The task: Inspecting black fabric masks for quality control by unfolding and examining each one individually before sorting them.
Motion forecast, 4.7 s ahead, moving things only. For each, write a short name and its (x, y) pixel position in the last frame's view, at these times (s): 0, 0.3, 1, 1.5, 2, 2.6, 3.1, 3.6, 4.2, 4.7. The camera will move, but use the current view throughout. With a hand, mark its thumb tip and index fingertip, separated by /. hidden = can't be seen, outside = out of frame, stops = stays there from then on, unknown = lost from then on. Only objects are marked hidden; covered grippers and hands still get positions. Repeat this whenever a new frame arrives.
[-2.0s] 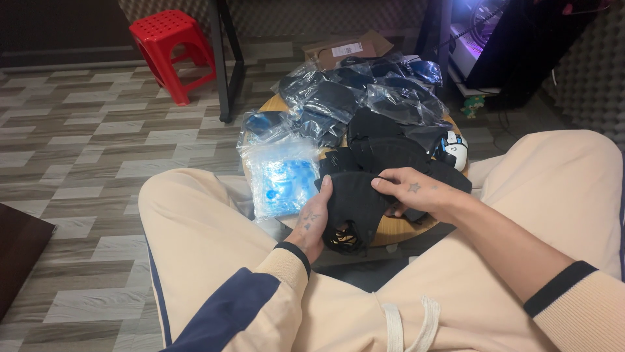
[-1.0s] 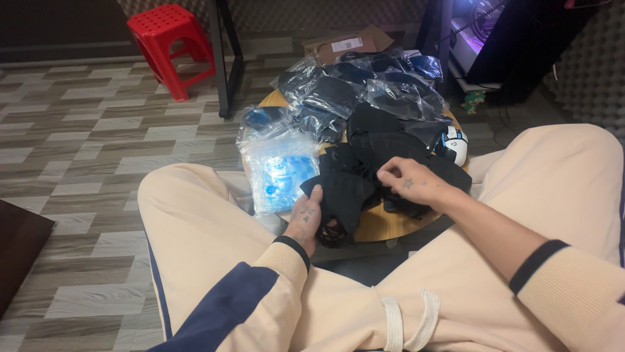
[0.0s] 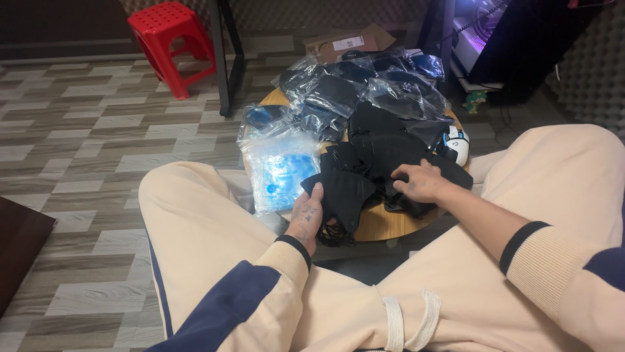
stack of black fabric masks: (342, 197) (344, 197) (336, 195) (347, 201) (352, 198) (355, 198) (355, 199) (343, 200) stops
black fabric mask: (396, 154) (401, 163) (401, 172) (353, 192) (355, 192) (357, 194) (357, 195) (344, 197) stops
left hand: (317, 185)/(312, 191) (319, 184)/(314, 190) (313, 184)/(306, 188) (334, 171)/(329, 179) (328, 155)/(335, 177) (318, 156)/(341, 157) (324, 153)/(349, 155) (325, 186)/(325, 195) (327, 181)/(322, 189) (330, 181)/(323, 189)
right hand: (396, 183)/(395, 178) (405, 179)/(407, 171) (418, 149)/(417, 148) (377, 180)/(376, 175) (383, 181)/(385, 176) (371, 175)/(367, 188) (368, 177)/(363, 190) (381, 173)/(383, 172) (395, 185)/(397, 167) (400, 181)/(400, 172)

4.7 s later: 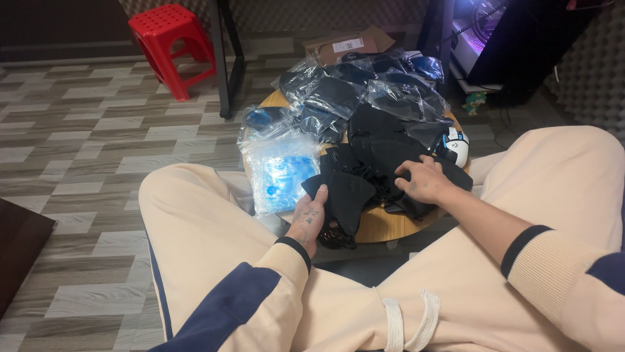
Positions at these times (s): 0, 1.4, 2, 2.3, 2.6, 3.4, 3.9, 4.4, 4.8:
stack of black fabric masks: (344, 198) (345, 204) (353, 200) (356, 199) (357, 199) (354, 197) (340, 201) stops
black fabric mask: (394, 155) (352, 199) (358, 193) (358, 194) (359, 194) (356, 193) (342, 198) stops
left hand: (330, 181)/(322, 189) (339, 172)/(329, 179) (345, 157)/(347, 179) (347, 165)/(333, 182) (353, 162)/(342, 178) (334, 155)/(349, 164) (323, 185)/(318, 191) (326, 181)/(319, 185) (329, 181)/(320, 186)
right hand: (399, 181)/(400, 172) (373, 178)/(364, 178) (379, 178)/(380, 174) (375, 178)/(378, 169) (369, 176)/(369, 185) (367, 174)/(365, 188) (382, 180)/(385, 178) (396, 180)/(398, 168) (396, 187)/(396, 179)

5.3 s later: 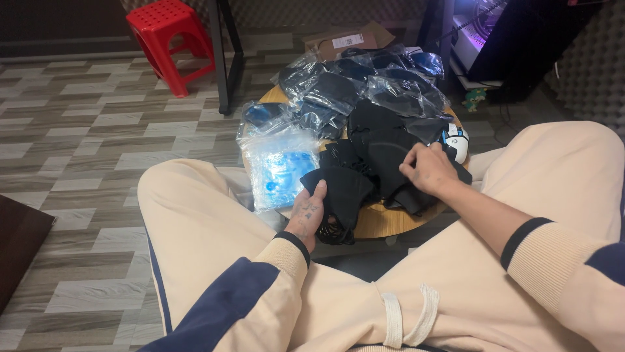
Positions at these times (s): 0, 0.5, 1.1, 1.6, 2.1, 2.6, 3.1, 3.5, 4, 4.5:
stack of black fabric masks: (342, 195) (336, 192) (347, 197) (352, 196) (353, 193) (353, 192) (342, 194) (343, 193) (342, 192) (330, 186)
black fabric mask: (395, 159) (398, 164) (352, 187) (354, 189) (354, 189) (354, 188) (343, 190) (344, 190) (343, 189) (330, 183)
black fabric mask: hidden hidden hidden hidden (389, 146) (389, 146) (389, 146) (389, 146) (393, 154) (396, 175)
left hand: (322, 181)/(316, 185) (321, 174)/(314, 178) (348, 169)/(339, 173) (335, 137)/(344, 162) (324, 150)/(346, 151) (332, 150)/(342, 160) (325, 182)/(323, 188) (328, 179)/(320, 188) (324, 177)/(318, 185) (315, 174)/(310, 179)
right hand: (405, 166)/(406, 164) (421, 140)/(419, 135) (372, 173)/(372, 169) (373, 172)/(376, 166) (369, 170)/(368, 184) (369, 168)/(366, 181) (392, 167)/(395, 168) (397, 177)/(395, 172) (404, 151)/(406, 139) (408, 149)/(403, 151)

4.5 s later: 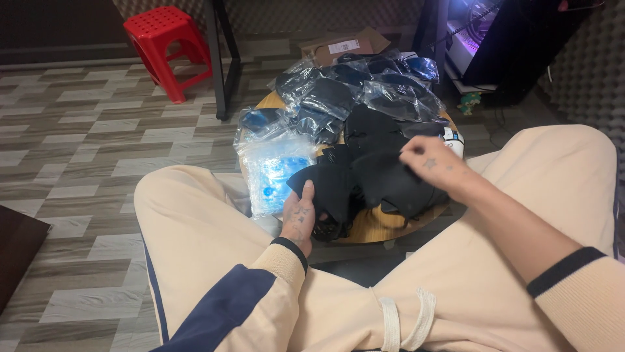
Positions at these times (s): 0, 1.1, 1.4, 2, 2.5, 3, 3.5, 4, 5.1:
stack of black fabric masks: (327, 192) (350, 198) (351, 195) (360, 200) (367, 182) (367, 179) (367, 180) (375, 167) (380, 158)
black fabric mask: (393, 180) (352, 194) (352, 191) (361, 198) (367, 181) (367, 179) (367, 180) (375, 167) (381, 158)
clear plastic bag: (276, 175) (276, 175) (276, 175) (276, 175) (276, 175) (276, 175) (283, 172) (289, 177) (337, 187)
left hand: (311, 180)/(307, 185) (332, 164)/(330, 179) (315, 156)/(339, 157) (347, 179)/(344, 175) (342, 175)/(337, 174) (271, 179)/(258, 174) (264, 174)/(251, 164) (287, 155)/(279, 150) (351, 178)/(347, 169)
right hand: (404, 154)/(400, 156) (367, 175)/(372, 166) (365, 171)/(362, 186) (370, 174)/(370, 187) (351, 183)/(380, 172) (382, 181)/(385, 176) (387, 181)/(391, 177) (380, 173)/(381, 164) (380, 161)/(379, 151)

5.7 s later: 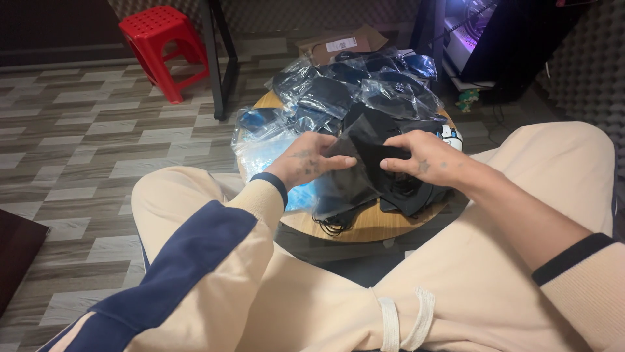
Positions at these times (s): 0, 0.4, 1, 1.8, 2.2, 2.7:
stack of black fabric masks: (376, 154) (366, 166) (354, 164) (323, 149) (329, 155) (332, 155)
black fabric mask: (376, 154) (366, 166) (354, 164) (323, 149) (329, 155) (332, 155)
clear plastic bag: (344, 176) (353, 170) (356, 167) (334, 148) (334, 153) (337, 155)
left hand: (352, 164)/(347, 157) (368, 151)/(347, 114) (363, 160)/(349, 153) (323, 139)/(308, 144) (334, 144)/(321, 148) (332, 145)/(318, 148)
right hand: (379, 164)/(379, 157) (375, 173)/(369, 160) (375, 166)/(376, 163) (397, 128)/(395, 128) (367, 151)/(364, 152) (373, 162)/(372, 156)

